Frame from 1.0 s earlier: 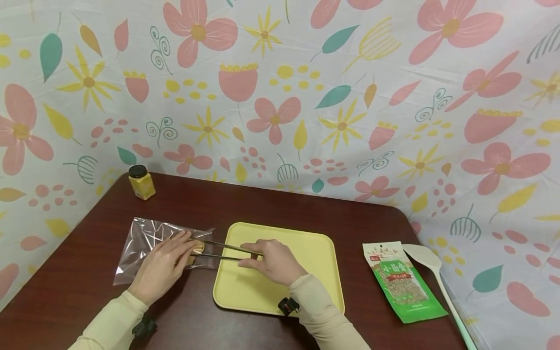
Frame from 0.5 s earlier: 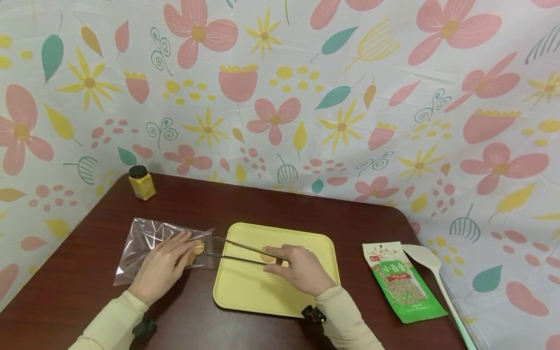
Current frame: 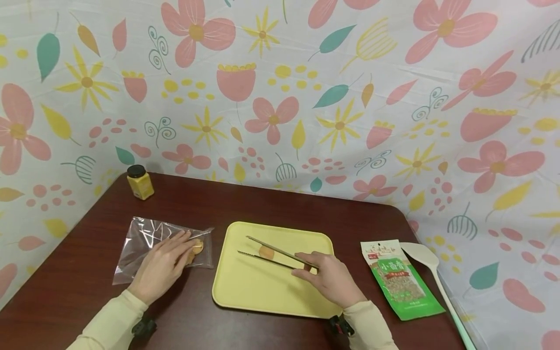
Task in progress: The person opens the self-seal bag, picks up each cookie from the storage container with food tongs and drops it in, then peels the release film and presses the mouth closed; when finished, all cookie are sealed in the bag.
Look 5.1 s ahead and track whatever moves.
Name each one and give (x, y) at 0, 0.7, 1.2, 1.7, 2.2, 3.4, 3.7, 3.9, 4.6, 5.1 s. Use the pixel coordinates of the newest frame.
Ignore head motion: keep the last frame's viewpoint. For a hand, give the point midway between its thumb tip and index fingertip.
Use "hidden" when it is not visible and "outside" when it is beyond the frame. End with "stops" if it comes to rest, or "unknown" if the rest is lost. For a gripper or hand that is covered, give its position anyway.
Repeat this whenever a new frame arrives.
metal food tongs: (277, 256) (300, 262) (304, 264) (301, 265) (301, 265) (301, 264) (301, 263) (300, 261) (279, 252) (264, 250)
small round cookie: (266, 252) (266, 252) (266, 252) (266, 252) (267, 252) (269, 249) (269, 248) (268, 245) (247, 239) (231, 240)
right hand: (301, 264) (322, 269) (326, 273) (324, 274) (322, 275) (325, 273) (326, 271) (325, 269) (304, 261) (289, 259)

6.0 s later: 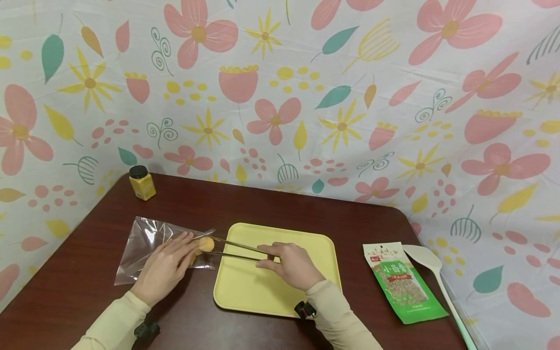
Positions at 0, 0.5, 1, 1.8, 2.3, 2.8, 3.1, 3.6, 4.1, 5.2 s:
metal food tongs: (239, 251) (229, 251) (222, 251) (215, 249) (218, 252) (232, 253) (252, 253) (286, 253) (337, 252) (363, 288)
right hand: (266, 256) (254, 256) (245, 254) (236, 250) (237, 253) (258, 256) (277, 257) (313, 263) (357, 263) (379, 295)

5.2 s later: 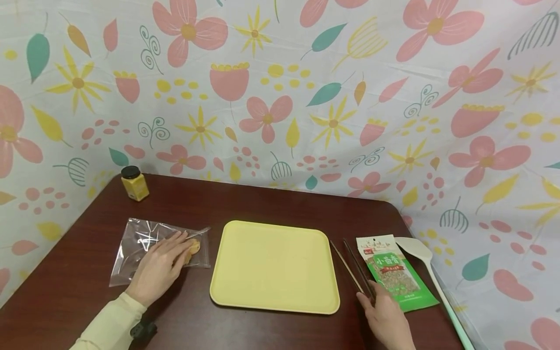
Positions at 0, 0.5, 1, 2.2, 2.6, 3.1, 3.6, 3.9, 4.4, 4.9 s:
clear self-seal bag: (157, 250) (157, 250) (158, 248) (176, 249) (184, 247) (194, 245) stops
metal food tongs: (356, 280) (356, 286) (357, 291) stops
left hand: (199, 248) (197, 244) (193, 242) (188, 230) (201, 221) (208, 222) (188, 236) (180, 240) (171, 230) (191, 229)
right hand: (372, 287) (369, 294) (368, 287) (333, 253) (281, 243) (251, 238) (234, 223) (227, 217) (219, 211) (208, 214)

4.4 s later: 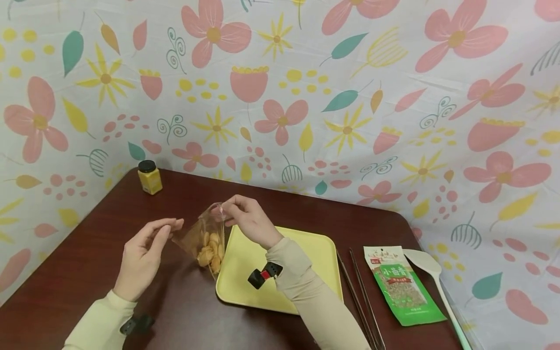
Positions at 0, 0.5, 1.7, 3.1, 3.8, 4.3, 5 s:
clear self-seal bag: (203, 241) (203, 243) (187, 246) (193, 243) (190, 246) (188, 244) (188, 242)
left hand: (184, 224) (204, 225) (184, 217) (183, 229) (182, 229) (183, 226) (177, 224)
right hand: (231, 209) (220, 212) (218, 218) (233, 206) (240, 211) (230, 210) (240, 209)

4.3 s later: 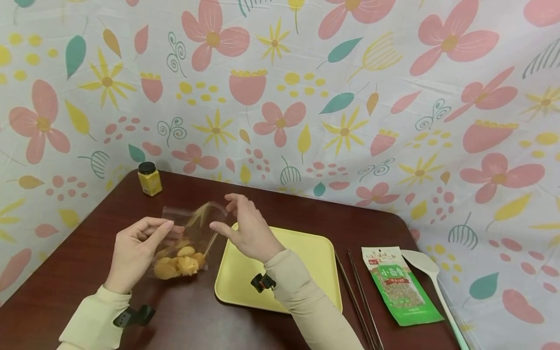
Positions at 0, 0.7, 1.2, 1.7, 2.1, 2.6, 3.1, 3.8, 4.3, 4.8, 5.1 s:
clear self-seal bag: (187, 243) (187, 241) (190, 245) (188, 257) (188, 257) (188, 258) (190, 258) (192, 257) stops
left hand: (183, 225) (177, 224) (189, 224) (201, 225) (204, 229) (205, 231) (206, 231) (209, 231) stops
right hand: (228, 210) (239, 209) (237, 204) (200, 220) (201, 221) (205, 221) (207, 220) (212, 218) (214, 216) (217, 214) (220, 213)

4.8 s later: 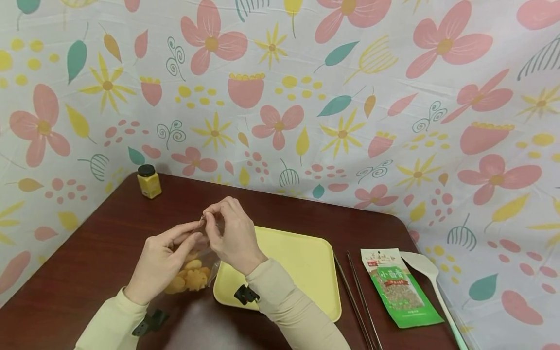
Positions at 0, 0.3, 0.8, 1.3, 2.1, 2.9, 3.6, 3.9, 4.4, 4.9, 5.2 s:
thin release film strip: hidden hidden (205, 217) (215, 216) (228, 217) (239, 214) (245, 214) (247, 214) (251, 214) (284, 213) (283, 209)
left hand: (211, 231) (211, 231) (210, 231) (207, 229) (201, 227) (195, 227) (191, 226) (190, 226) stops
right hand: (215, 215) (218, 214) (219, 212) (232, 203) (261, 194) (279, 191) (293, 189) (300, 188) (306, 190) stops

